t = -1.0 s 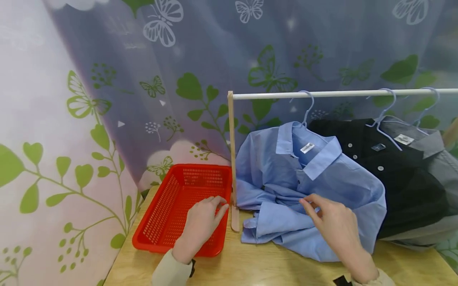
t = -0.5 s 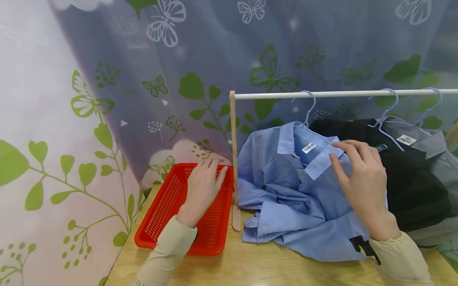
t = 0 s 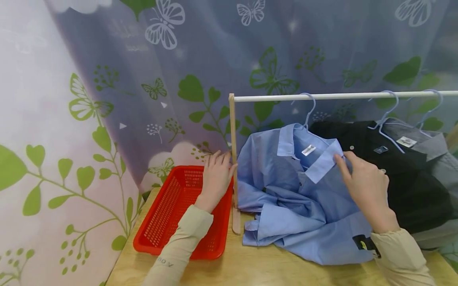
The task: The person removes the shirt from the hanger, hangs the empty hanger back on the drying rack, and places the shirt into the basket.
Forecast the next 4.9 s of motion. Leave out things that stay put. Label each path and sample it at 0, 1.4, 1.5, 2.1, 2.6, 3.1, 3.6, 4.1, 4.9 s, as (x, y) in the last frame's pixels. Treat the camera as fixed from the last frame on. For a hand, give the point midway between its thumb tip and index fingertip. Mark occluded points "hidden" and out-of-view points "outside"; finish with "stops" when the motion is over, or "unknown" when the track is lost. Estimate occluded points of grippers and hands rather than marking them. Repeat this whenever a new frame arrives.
light blue shirt: (311, 193) (311, 186) (311, 187) (313, 202) (315, 219) (311, 227) (311, 227) (311, 227) (307, 232)
light blue wire hanger: (306, 126) (317, 117) (319, 120) (320, 144) (308, 174) (302, 188) (305, 184) (303, 182) (298, 185)
left hand: (233, 158) (234, 159) (234, 159) (233, 159) (233, 159) (233, 159) (244, 173) (250, 192) (242, 204)
right hand: (334, 155) (348, 157) (350, 159) (353, 179) (340, 203) (337, 213) (338, 210) (337, 209) (332, 207)

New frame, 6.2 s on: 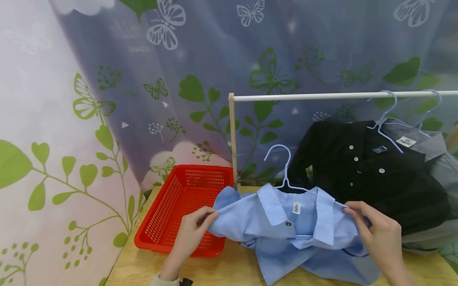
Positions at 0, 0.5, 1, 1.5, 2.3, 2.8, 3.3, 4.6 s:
light blue shirt: (295, 230) (294, 231) (293, 231) (288, 233) stops
light blue wire hanger: (286, 180) (288, 180) (281, 182) (271, 189) (258, 192) (248, 191) (256, 195) (252, 191)
left hand: (220, 212) (219, 217) (226, 215) (239, 209) (245, 202) (238, 199) (244, 202) (238, 199)
right hand: (341, 204) (342, 204) (336, 205) (326, 207) (315, 212) (331, 199) (310, 197) (327, 199)

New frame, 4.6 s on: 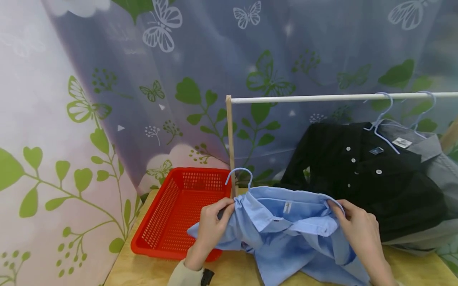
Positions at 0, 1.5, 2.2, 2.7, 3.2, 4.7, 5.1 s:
light blue shirt: (286, 233) (286, 236) (281, 235) (279, 238) (278, 239) (279, 233) (279, 232)
light blue wire hanger: (250, 194) (248, 198) (249, 194) (260, 198) (266, 198) (326, 180) (356, 172)
left hand: (236, 202) (237, 204) (236, 201) (245, 205) (249, 208) (231, 201) (227, 201)

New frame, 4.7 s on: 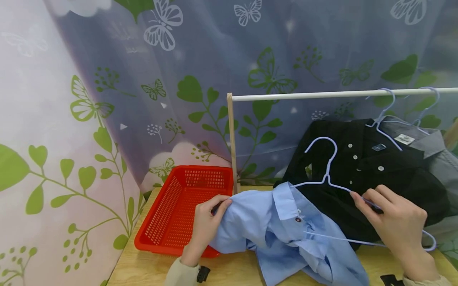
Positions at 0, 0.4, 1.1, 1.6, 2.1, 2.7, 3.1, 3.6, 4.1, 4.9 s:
light blue shirt: (281, 230) (280, 229) (285, 237) (288, 237) (288, 236) (288, 237) (288, 238) (286, 240) (282, 240) (282, 244)
light blue wire hanger: (327, 177) (358, 169) (364, 148) (330, 118) (298, 121) (294, 125) stops
left hand: (233, 198) (229, 198) (234, 199) (238, 201) (239, 203) (239, 203) (241, 204) (260, 211) (267, 228) (260, 226)
right hand: (354, 197) (383, 194) (386, 175) (351, 142) (316, 140) (316, 145) (322, 153) (306, 189) (279, 230) (307, 249)

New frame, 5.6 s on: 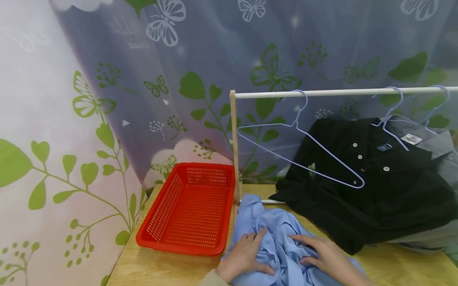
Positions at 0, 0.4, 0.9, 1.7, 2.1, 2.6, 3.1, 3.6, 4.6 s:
light blue shirt: (281, 248) (280, 247) (280, 248) (284, 251) (280, 232) (247, 198) (186, 180) (190, 206) (195, 213)
left hand: (269, 243) (271, 248) (267, 240) (273, 234) (270, 216) (236, 188) (180, 169) (189, 191) (195, 213)
right hand: (291, 244) (281, 251) (276, 243) (285, 233) (283, 214) (252, 187) (201, 168) (201, 206) (204, 225)

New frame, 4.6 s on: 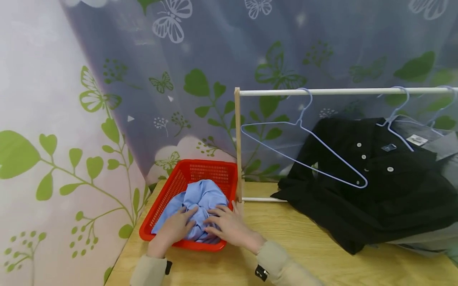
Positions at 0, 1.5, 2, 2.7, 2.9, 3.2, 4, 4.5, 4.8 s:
black shirt: (374, 180) (374, 180) (374, 180) (374, 180) (369, 181) (368, 181) (371, 184) (363, 199) (357, 205)
light blue wire hanger: (389, 122) (389, 122) (389, 122) (389, 122) (388, 123) (386, 124) (405, 124) (391, 160) (382, 180)
left hand: (198, 210) (230, 161) (237, 153) stops
right hand: (206, 221) (327, 152) (404, 134) (404, 153) (406, 153) (406, 156) (425, 161) (412, 193) (404, 210)

